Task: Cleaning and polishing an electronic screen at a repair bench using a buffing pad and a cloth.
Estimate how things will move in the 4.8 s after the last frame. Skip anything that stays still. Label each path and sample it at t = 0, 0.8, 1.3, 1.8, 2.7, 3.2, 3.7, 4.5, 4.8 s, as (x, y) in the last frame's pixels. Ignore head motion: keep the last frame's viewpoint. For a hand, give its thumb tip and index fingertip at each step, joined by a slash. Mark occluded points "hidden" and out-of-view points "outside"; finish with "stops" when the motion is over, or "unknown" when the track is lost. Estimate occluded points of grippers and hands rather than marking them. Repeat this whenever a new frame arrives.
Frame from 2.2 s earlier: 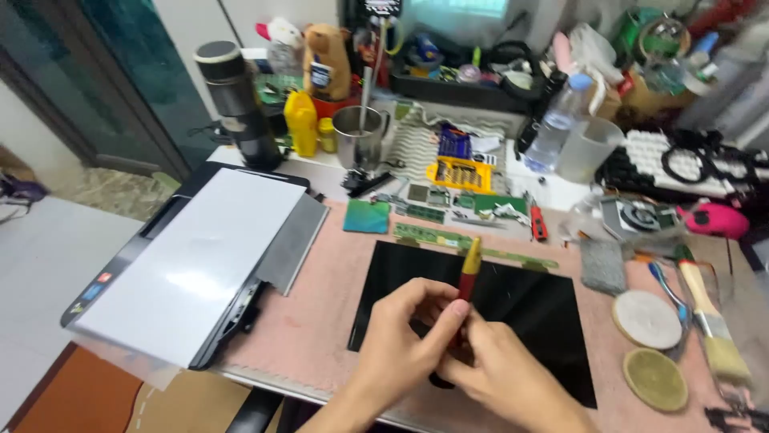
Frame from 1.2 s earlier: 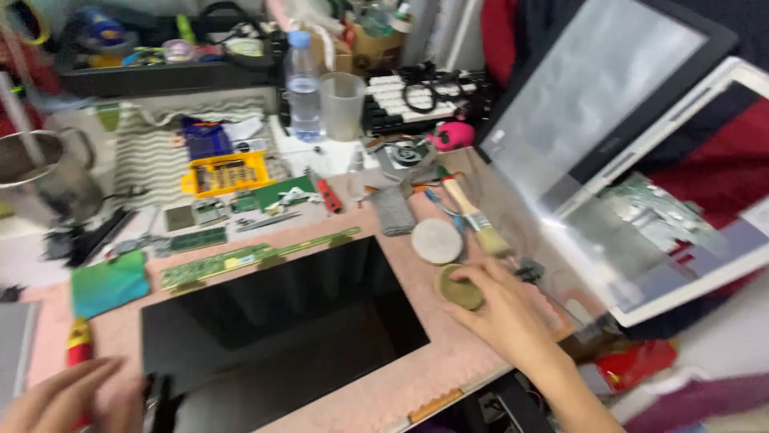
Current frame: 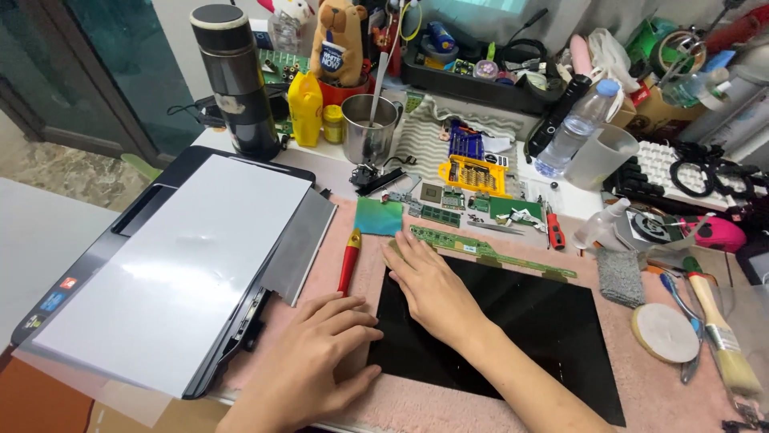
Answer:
round olive-yellow buffing pad: hidden (388, 302) (387, 336) (385, 382) (439, 268) (468, 271) (498, 275) (542, 415) (557, 281)
left hand: (381, 370)/(382, 340) (375, 370)/(373, 294) (373, 373)/(385, 292) (373, 410)/(387, 296) (386, 375)/(391, 291) (381, 374)/(392, 288) (426, 373)/(440, 297) (424, 384)/(439, 296) (471, 394)/(483, 309)
right hand: (395, 278)/(382, 245) (401, 322)/(378, 287) (394, 352)/(371, 310) (385, 395)/(361, 349) (429, 285)/(411, 255) (437, 411)/(399, 370) (475, 291)/(448, 260) (477, 431)/(448, 396) (519, 298)/(499, 263)

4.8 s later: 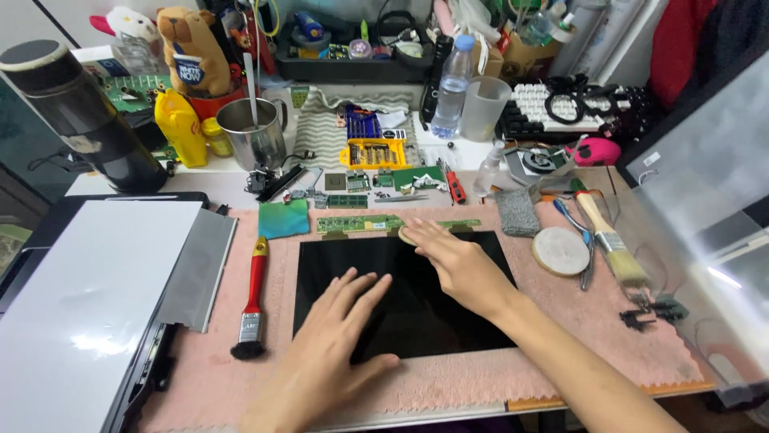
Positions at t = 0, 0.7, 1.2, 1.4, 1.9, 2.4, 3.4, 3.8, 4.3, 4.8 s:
red-handled paintbrush with yellow tip: (255, 296) (255, 296) (255, 296) (255, 296) (255, 296) (255, 296) (233, 300) stops
round olive-yellow buffing pad: (415, 233) (424, 334) (452, 235) (450, 254) (480, 305) (494, 297) (351, 289) (336, 314) (322, 312) (306, 324)
left hand: (397, 359)/(388, 278) (397, 354)/(393, 275) (420, 350)/(424, 277) (421, 352)/(425, 281) (418, 354)/(423, 278) (417, 355)/(416, 277) (242, 315)/(238, 295) (267, 334)/(237, 301) (234, 330)/(223, 315) (225, 277)/(251, 251)
right hand: (429, 258)/(402, 231) (446, 369)/(404, 341) (461, 254)/(438, 233) (454, 273)/(431, 252) (510, 328)/(467, 308) (507, 325)/(478, 297) (366, 301)/(348, 279) (339, 351)/(318, 314) (325, 339)/(305, 313) (310, 350)/(289, 342)

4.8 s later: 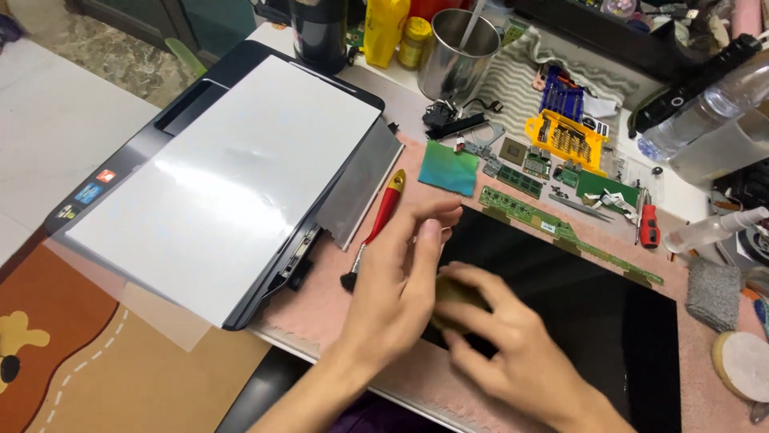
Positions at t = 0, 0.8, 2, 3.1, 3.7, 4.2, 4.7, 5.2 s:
round olive-yellow buffing pad: (455, 303) (459, 290) (463, 265) (467, 230) (519, 250) (499, 248) (491, 283) (489, 309)
left hand: (432, 224)/(460, 206) (422, 232)/(445, 208) (433, 238)/(446, 208) (436, 239)/(449, 207) (443, 243)/(452, 214) (444, 247)/(454, 215) (454, 250)/(456, 218) (461, 253)/(461, 219)
right hand: (448, 332)/(430, 311) (458, 321)/(438, 299) (464, 300)/(437, 275) (462, 257)/(449, 231) (513, 273)/(500, 248) (494, 276)/(480, 250) (491, 314)/(468, 290) (483, 341)/(465, 317)

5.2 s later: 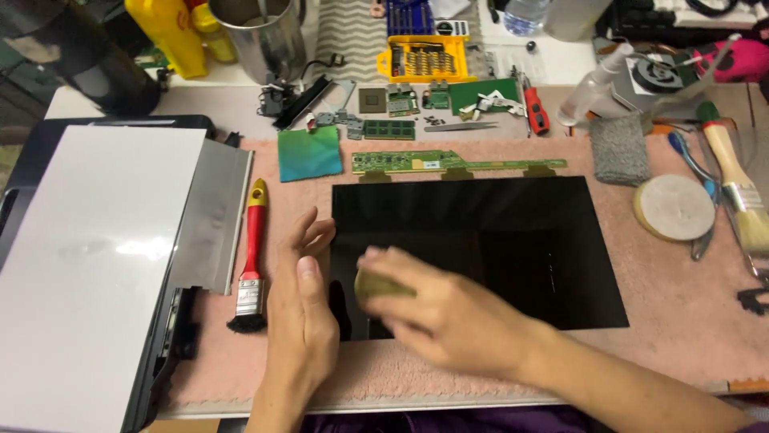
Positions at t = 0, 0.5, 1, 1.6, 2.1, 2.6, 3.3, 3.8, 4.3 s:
round olive-yellow buffing pad: (382, 287) (387, 282) (413, 282) (428, 284) (431, 276) (450, 246) (429, 204) (429, 211) (452, 206)
right hand: (386, 322)/(360, 307) (393, 317)/(367, 303) (417, 313)/(388, 297) (434, 314)/(404, 301) (438, 306)/(408, 297) (456, 275)/(430, 266) (426, 230)/(406, 212) (429, 238)/(406, 225) (451, 231)/(431, 215)

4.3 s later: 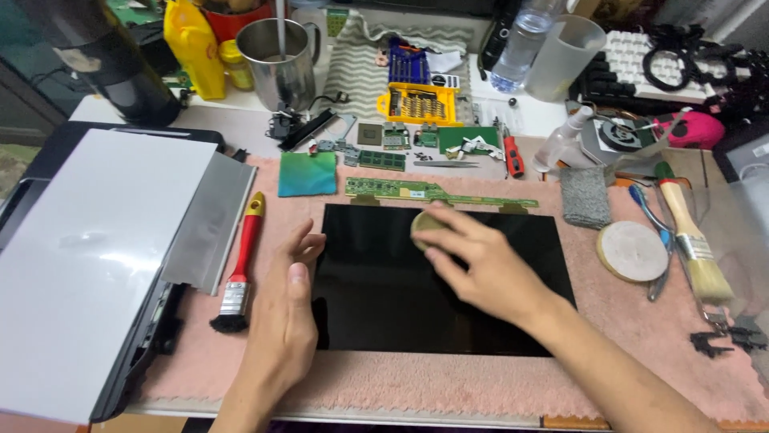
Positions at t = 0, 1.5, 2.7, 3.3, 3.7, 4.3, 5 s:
round olive-yellow buffing pad: (431, 231) (429, 318) (510, 270) (488, 238) (520, 232) (532, 295) (547, 294)
left hand: (294, 267)/(309, 223) (314, 270)/(309, 223) (314, 269)/(308, 223) (318, 264)/(308, 224) (321, 268)/(306, 229) stops
right hand: (429, 254)/(412, 237) (433, 348)/(407, 332) (504, 296)/(485, 275) (481, 261)/(467, 247) (512, 253)/(497, 226) (529, 320)/(504, 292) (539, 322)/(519, 298)

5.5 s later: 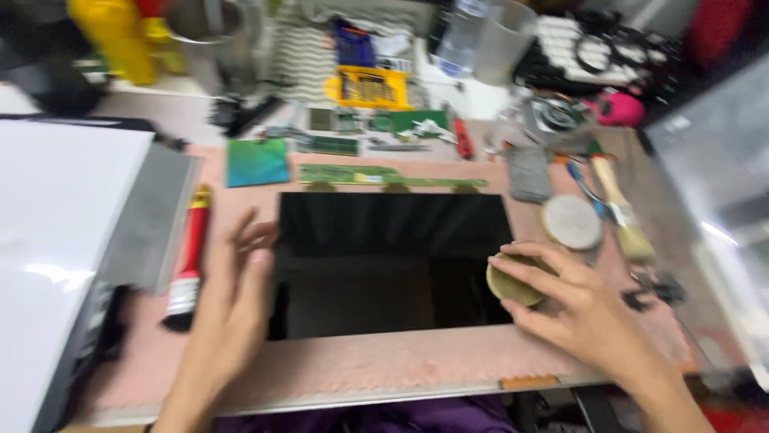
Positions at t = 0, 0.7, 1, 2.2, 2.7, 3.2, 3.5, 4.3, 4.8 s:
round olive-yellow buffing pad: (515, 279) (378, 304) (524, 299) (505, 263) (298, 247) (489, 233) (308, 207) (502, 205) (512, 193)
left hand: (259, 255)/(255, 211) (240, 265)/(257, 240) (242, 263)/(254, 234) (228, 256)/(246, 214) (218, 257)/(240, 215) (221, 258)/(239, 212) (226, 261)/(243, 211) (240, 252)/(246, 217) (248, 252)/(263, 214)
right hand: (508, 302)/(494, 264) (378, 328)/(350, 316) (516, 320)/(491, 300) (494, 282)/(482, 244) (293, 276)/(268, 253) (480, 246)/(471, 216) (303, 230)/(283, 207) (489, 214)/(488, 178) (496, 214)/(510, 155)

